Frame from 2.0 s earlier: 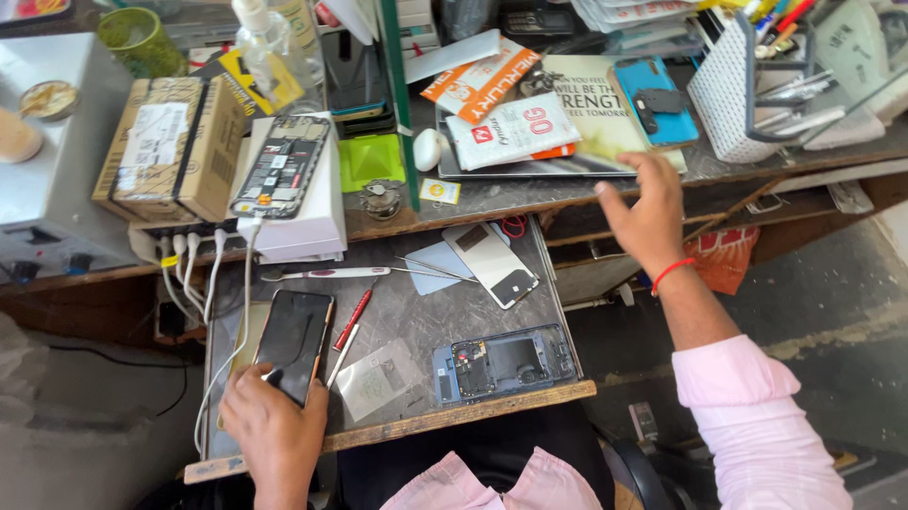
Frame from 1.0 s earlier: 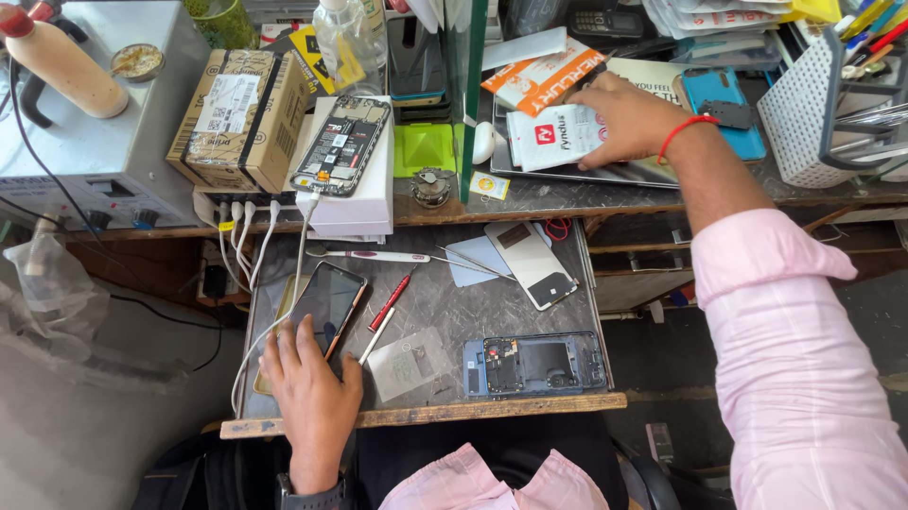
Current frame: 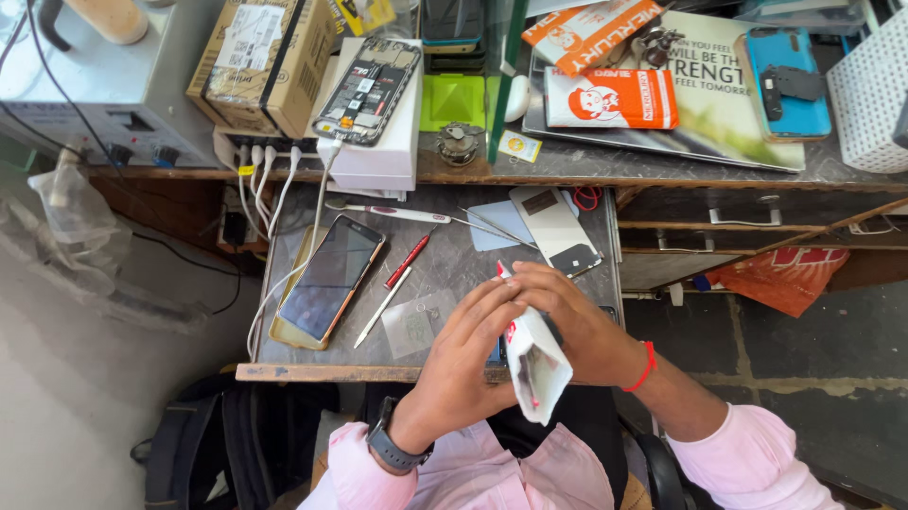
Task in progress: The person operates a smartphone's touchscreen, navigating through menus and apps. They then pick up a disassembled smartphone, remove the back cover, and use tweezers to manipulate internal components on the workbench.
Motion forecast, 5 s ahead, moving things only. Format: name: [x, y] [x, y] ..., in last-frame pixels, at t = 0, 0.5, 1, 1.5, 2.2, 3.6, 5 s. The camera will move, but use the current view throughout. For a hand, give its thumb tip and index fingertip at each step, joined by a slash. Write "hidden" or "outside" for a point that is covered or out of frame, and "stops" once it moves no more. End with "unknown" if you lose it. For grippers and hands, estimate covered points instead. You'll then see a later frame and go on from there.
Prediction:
white Fyndus OG packet: [533, 357] [450, 334] [469, 341] [592, 180] [611, 106] stops
orange Mercury Happy Davie sleeve: [610, 99] [610, 99] [625, 128] [801, 139] [696, 296] [471, 308] [462, 329]
smartphone with red-striped screen film: hidden hidden hidden hidden hidden [547, 332] [532, 285]
left hand: [536, 380]/[522, 306] [415, 309]/[456, 286] [458, 330]/[466, 309] [582, 169]/[581, 155] [628, 256]/[628, 234] [437, 317]/[396, 218] [510, 301]/[506, 248]
right hand: [516, 357]/[514, 298] [591, 161]/[615, 95] [610, 171]/[623, 104] [749, 183]/[797, 113] [654, 301]/[690, 258] [551, 322]/[529, 301] [555, 279]/[548, 253]

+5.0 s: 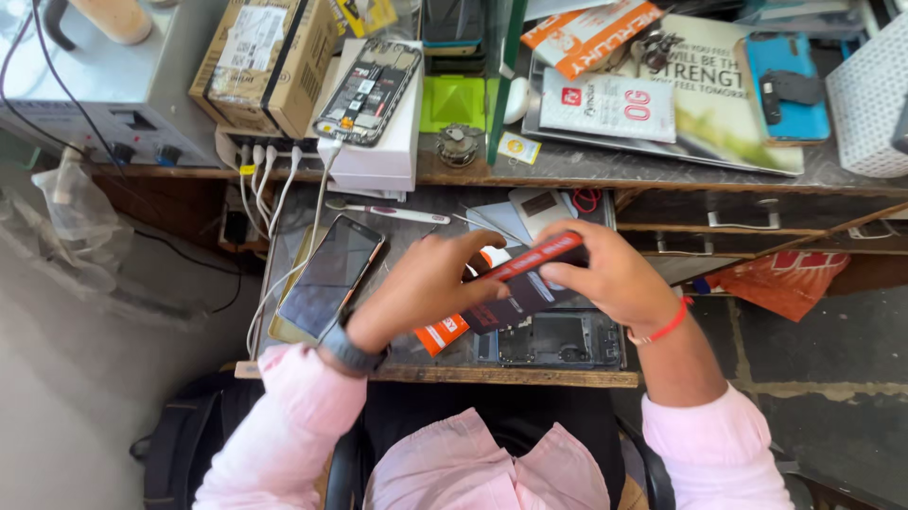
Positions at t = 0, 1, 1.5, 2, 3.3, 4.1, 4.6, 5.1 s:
orange Mercury Happy Davie sleeve: [451, 323] [453, 301] stops
smartphone with red-striped screen film: [522, 280] [480, 228] [484, 229] [483, 228] [482, 226] [486, 220] [490, 211] [485, 212]
left hand: [499, 295]/[497, 243] [478, 213]/[488, 202] [480, 214]/[486, 201] [480, 217]/[485, 199] [480, 218]/[480, 197] [468, 206]/[478, 187] [437, 193]/[482, 170] [435, 191]/[492, 181]
right hand: [545, 275]/[539, 249] [504, 239]/[494, 225] [509, 240]/[499, 230] [510, 241]/[499, 236] [514, 238]/[501, 231] [517, 234]/[509, 220] [507, 252]/[521, 206] [482, 275]/[511, 197]

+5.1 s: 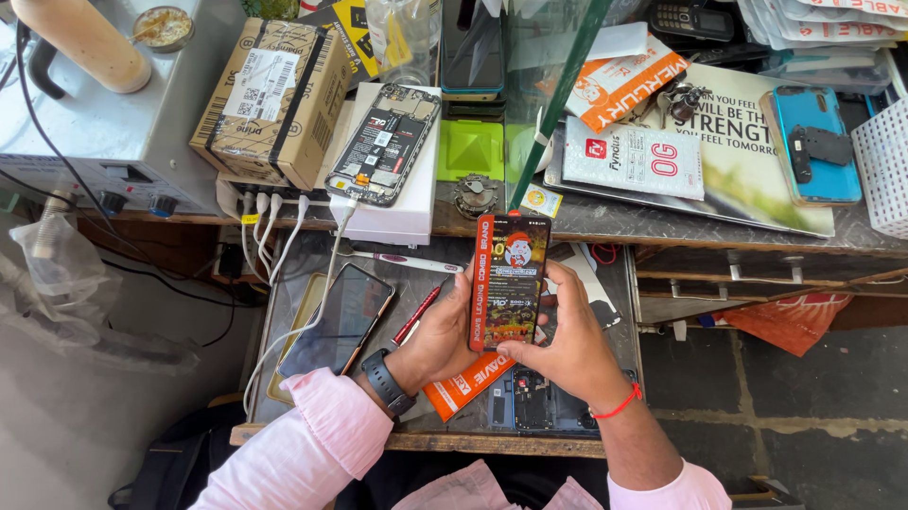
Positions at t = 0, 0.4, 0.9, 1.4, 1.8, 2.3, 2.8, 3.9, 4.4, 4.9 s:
left hand: [457, 268]/[516, 250] [456, 267]/[526, 271] [460, 269]/[529, 275] [456, 267]/[530, 273] [452, 266]/[522, 265] [452, 266]/[522, 264] [449, 264]/[520, 265] [467, 280]/[528, 286] [458, 273]/[522, 279] [449, 267]/[517, 266]
right hand: [502, 348]/[535, 265] [499, 355]/[527, 270] [523, 308]/[529, 280] [515, 332]/[528, 270] [496, 344]/[528, 257] [509, 342]/[526, 260] [533, 321]/[546, 255] [525, 308]/[542, 261] [529, 312]/[530, 285] [525, 324]/[521, 309]

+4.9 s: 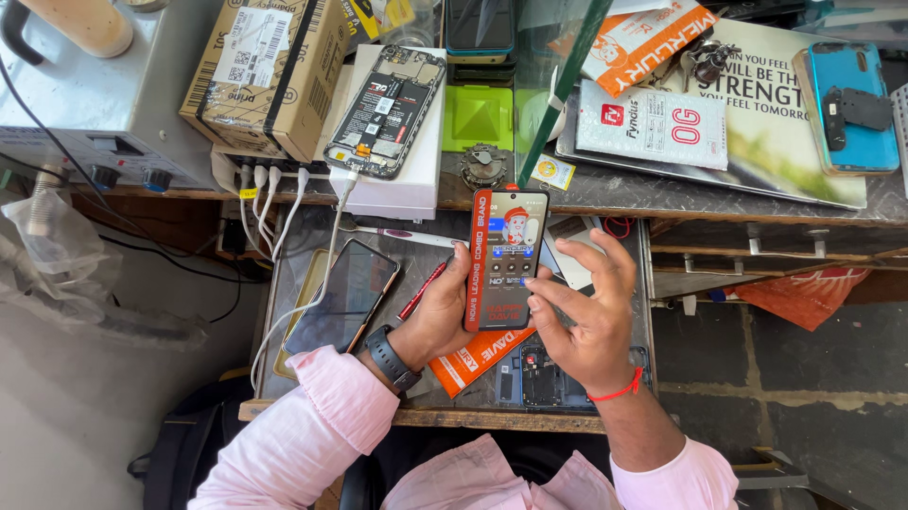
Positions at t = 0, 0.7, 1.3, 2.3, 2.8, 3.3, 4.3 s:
smartphone with red-striped screen film: [506, 261] [505, 260] [502, 257] [509, 260] [510, 263] [513, 268] [522, 275]
left hand: [454, 240]/[526, 240] [452, 239]/[524, 238] [449, 239]/[520, 238] [456, 239]/[533, 247] [459, 240]/[536, 248] [464, 242]/[534, 245] [480, 255]/[544, 257]
right hand: [534, 301]/[530, 286] [518, 309]/[511, 294] [541, 298]/[537, 283] [520, 320]/[540, 232] [514, 320]/[537, 238] [524, 305]/[558, 233] [509, 312]/[541, 247]

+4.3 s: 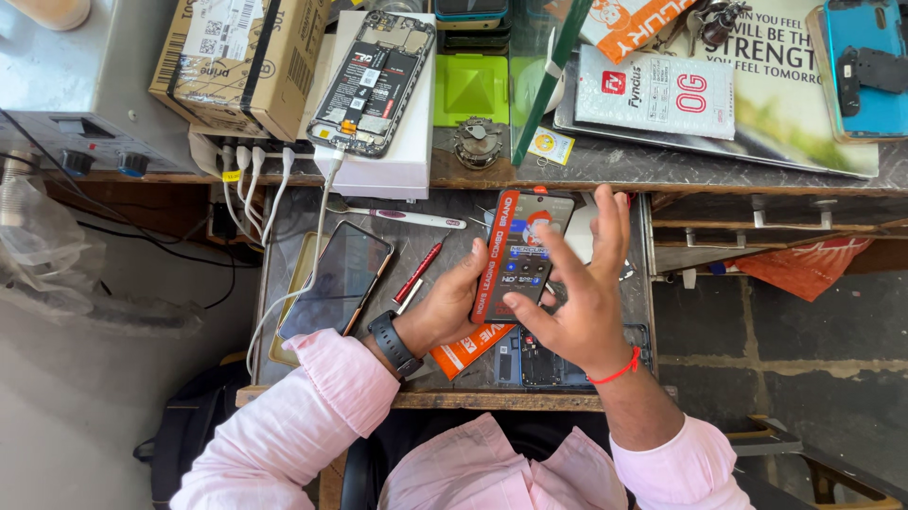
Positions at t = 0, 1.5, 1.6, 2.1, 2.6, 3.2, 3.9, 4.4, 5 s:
smartphone with red-striped screen film: [521, 256] [513, 251] [512, 250] [504, 242] [517, 254] [510, 253] [517, 257] stops
left hand: [477, 237]/[543, 238] [462, 229]/[534, 232] [461, 226]/[531, 230] [453, 222]/[522, 224] [469, 235]/[539, 243] [461, 229]/[535, 241] [474, 238]/[540, 249] stops
right hand: [506, 296]/[540, 228] [542, 273]/[550, 220] [541, 278]/[534, 232] [542, 281]/[527, 261] [561, 269]/[574, 213] [561, 272]/[548, 246] [559, 270]/[563, 219] [556, 272]/[555, 223] [568, 266]/[551, 236]

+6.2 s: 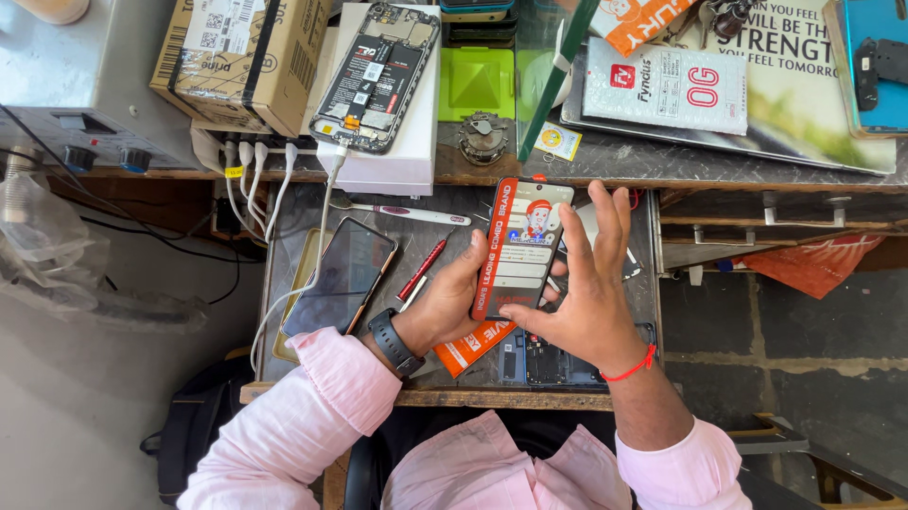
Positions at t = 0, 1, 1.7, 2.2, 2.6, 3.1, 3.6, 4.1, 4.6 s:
right hand: [503, 309]/[564, 208] [529, 282]/[545, 212] [502, 315]/[567, 210] [513, 295]/[572, 205] [500, 322]/[560, 211] [525, 273]/[578, 195] [516, 281]/[577, 203] [509, 292]/[573, 201] [509, 298]/[564, 204]

